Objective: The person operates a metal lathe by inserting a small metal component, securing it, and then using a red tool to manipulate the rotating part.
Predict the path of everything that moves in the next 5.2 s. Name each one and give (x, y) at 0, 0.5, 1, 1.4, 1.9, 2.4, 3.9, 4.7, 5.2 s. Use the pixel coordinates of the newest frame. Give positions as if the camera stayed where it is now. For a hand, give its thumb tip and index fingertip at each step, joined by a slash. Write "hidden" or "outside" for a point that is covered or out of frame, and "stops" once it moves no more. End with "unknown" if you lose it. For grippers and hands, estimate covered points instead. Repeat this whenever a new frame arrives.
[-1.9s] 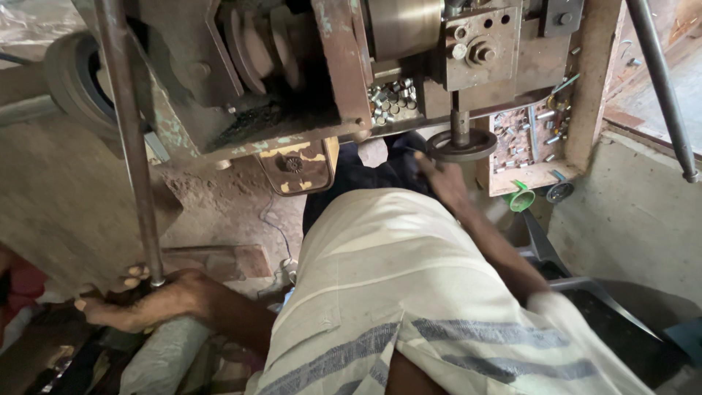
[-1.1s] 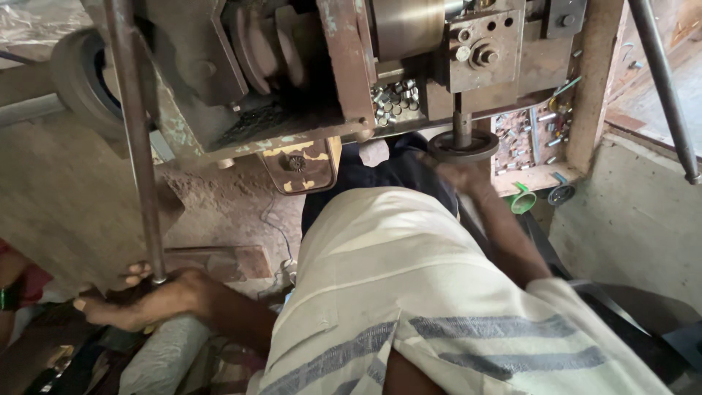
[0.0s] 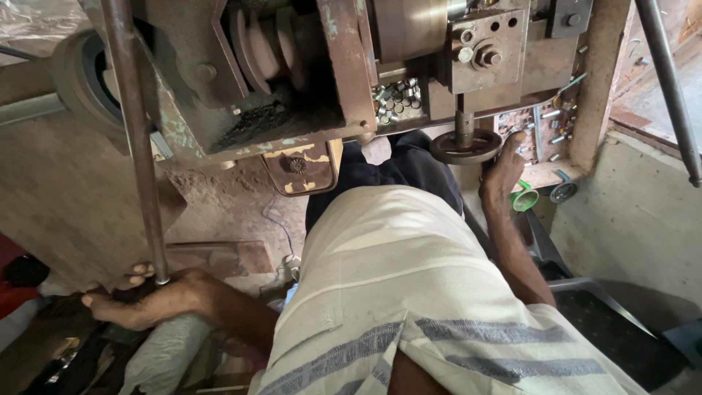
left hand: (102, 313)/(95, 283) (98, 309)/(90, 280) (113, 307)/(105, 282) (85, 306)/(86, 279) (93, 313)/(96, 280) (89, 307)/(90, 279) stops
right hand: (522, 135)/(486, 156) (434, 153)/(441, 151) (447, 162)/(445, 157) (457, 169)/(455, 170) (494, 149)/(471, 151) (521, 135)/(491, 164) (471, 154)/(471, 140) (520, 141)/(483, 153) (448, 151)/(448, 143)

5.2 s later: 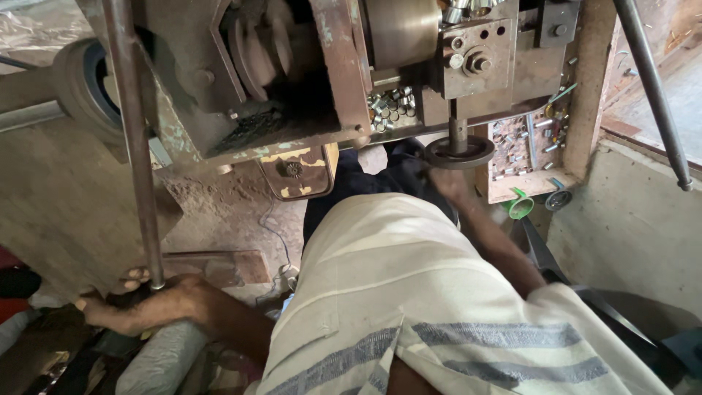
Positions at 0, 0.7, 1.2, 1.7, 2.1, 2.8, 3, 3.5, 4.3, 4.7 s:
long steel lever with red base: (135, 144) (142, 143) (140, 147) (143, 147) (142, 144) (128, 131) (128, 129) (130, 133) stops
left hand: (86, 316)/(90, 287) (106, 306)/(90, 292) (83, 312)/(85, 284) (99, 318)/(89, 288) (99, 312)/(98, 287) (100, 313)/(101, 289) (95, 310)/(103, 288) (83, 305)/(80, 280) (86, 307)/(84, 280) (90, 307)/(81, 280)
right hand: (445, 158)/(445, 150) (443, 168)/(441, 155) (441, 166)/(441, 168) (517, 140)/(483, 158) (500, 146)/(470, 166) (437, 163)/(440, 163) (448, 151)/(449, 145) (435, 167)/(437, 159) (518, 140)/(486, 165) (439, 159)/(431, 161)

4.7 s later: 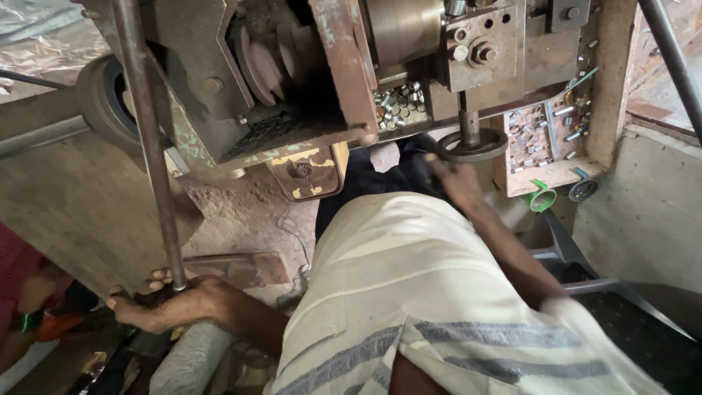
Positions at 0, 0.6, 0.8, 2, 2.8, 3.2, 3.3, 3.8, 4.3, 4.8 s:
left hand: (116, 306)/(107, 281) (137, 305)/(125, 289) (106, 309)/(97, 285) (104, 305)/(103, 279) (126, 309)/(110, 301) (108, 304)/(97, 287) (106, 305)/(101, 279) (108, 307)/(109, 281) (121, 305)/(122, 285) (109, 308)/(111, 282)
right hand: (450, 155)/(443, 157) (465, 153)/(464, 152) (433, 167)/(435, 170) (529, 129)/(486, 142) (446, 162)/(447, 162) (440, 171)/(445, 173) (466, 168)/(461, 172) (505, 144)/(478, 146) (528, 132)/(491, 149) (448, 158)/(448, 149)

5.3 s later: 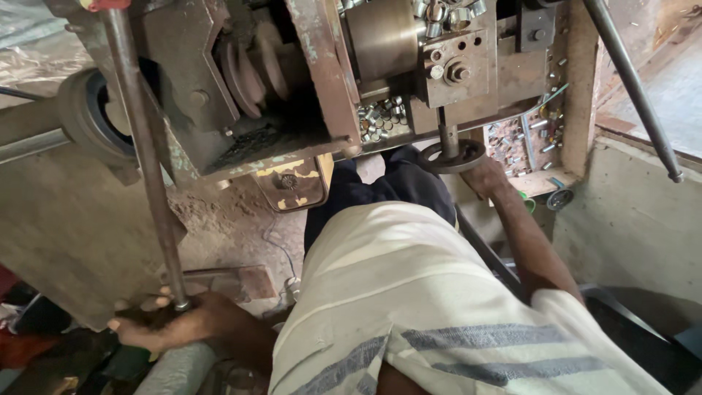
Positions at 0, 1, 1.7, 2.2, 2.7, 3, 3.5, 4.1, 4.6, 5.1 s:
left hand: (148, 305)/(116, 319) (94, 329)/(83, 298) (93, 327)/(91, 295) (150, 303)/(113, 324) (88, 328)/(87, 298) (81, 327)/(87, 297) (87, 330)/(87, 296) (95, 328)/(88, 297) (92, 332)/(94, 301) (89, 326)/(86, 297)
right hand: (451, 163)/(455, 155) (504, 147)/(475, 153) (430, 167)/(433, 161) (443, 168)/(443, 159) (449, 168)/(447, 164) (472, 161)/(454, 168) (506, 146)/(473, 155) (446, 182)/(445, 195) (434, 178)/(430, 174) (469, 163)/(451, 165)

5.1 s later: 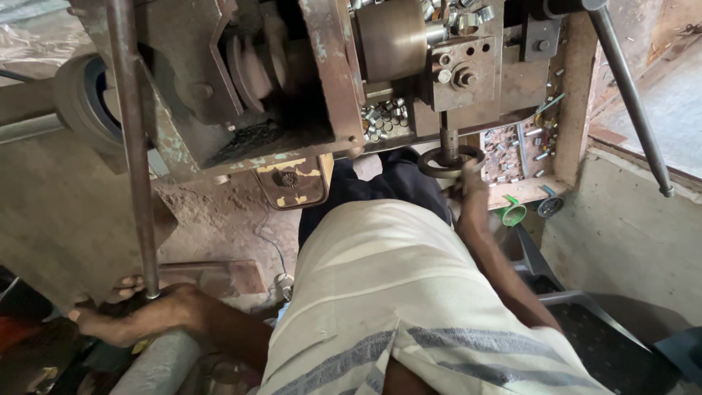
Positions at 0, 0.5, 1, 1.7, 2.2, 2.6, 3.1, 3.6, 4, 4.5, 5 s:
left hand: (80, 319)/(77, 290) (82, 324)/(77, 291) (84, 319)/(81, 289) (115, 302)/(74, 308) (82, 314)/(85, 290) (84, 317)/(87, 288) (90, 322)/(86, 290) (101, 319)/(83, 292) (114, 310)/(84, 296) (84, 317)/(87, 291) (95, 318)/(86, 291)
right hand: (468, 166)/(450, 167) (505, 152)/(470, 165) (426, 165)/(425, 166) (429, 171)/(430, 168) (435, 177)/(431, 179) (506, 151)/(472, 153) (461, 167)/(447, 178) (437, 181)/(437, 178) (428, 177)/(430, 173) (444, 174)/(438, 179) (505, 151)/(472, 161)

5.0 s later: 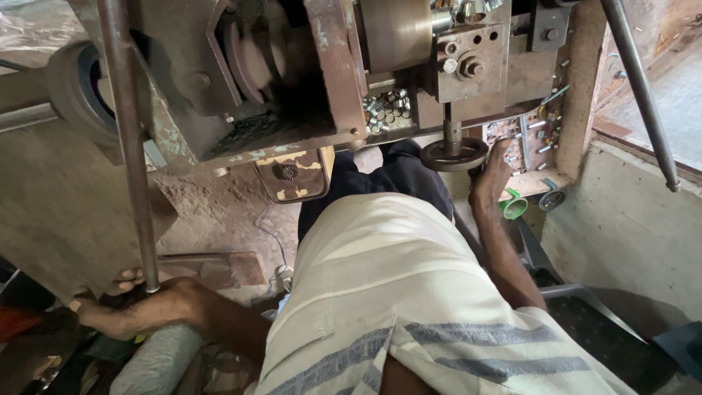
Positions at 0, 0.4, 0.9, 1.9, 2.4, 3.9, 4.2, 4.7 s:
left hand: (91, 310)/(82, 282) (87, 310)/(83, 282) (91, 315)/(84, 283) (84, 311)/(86, 280) (81, 311)/(88, 280) (76, 305)/(76, 280) (77, 308)/(76, 282) (83, 315)/(85, 280)
right hand: (508, 143)/(473, 154) (442, 166)/(441, 165) (431, 169)/(434, 167) (484, 152)/(460, 155) (507, 141)/(477, 166) (455, 156)/(438, 166) (486, 151)/(460, 158) (505, 141)/(475, 165)

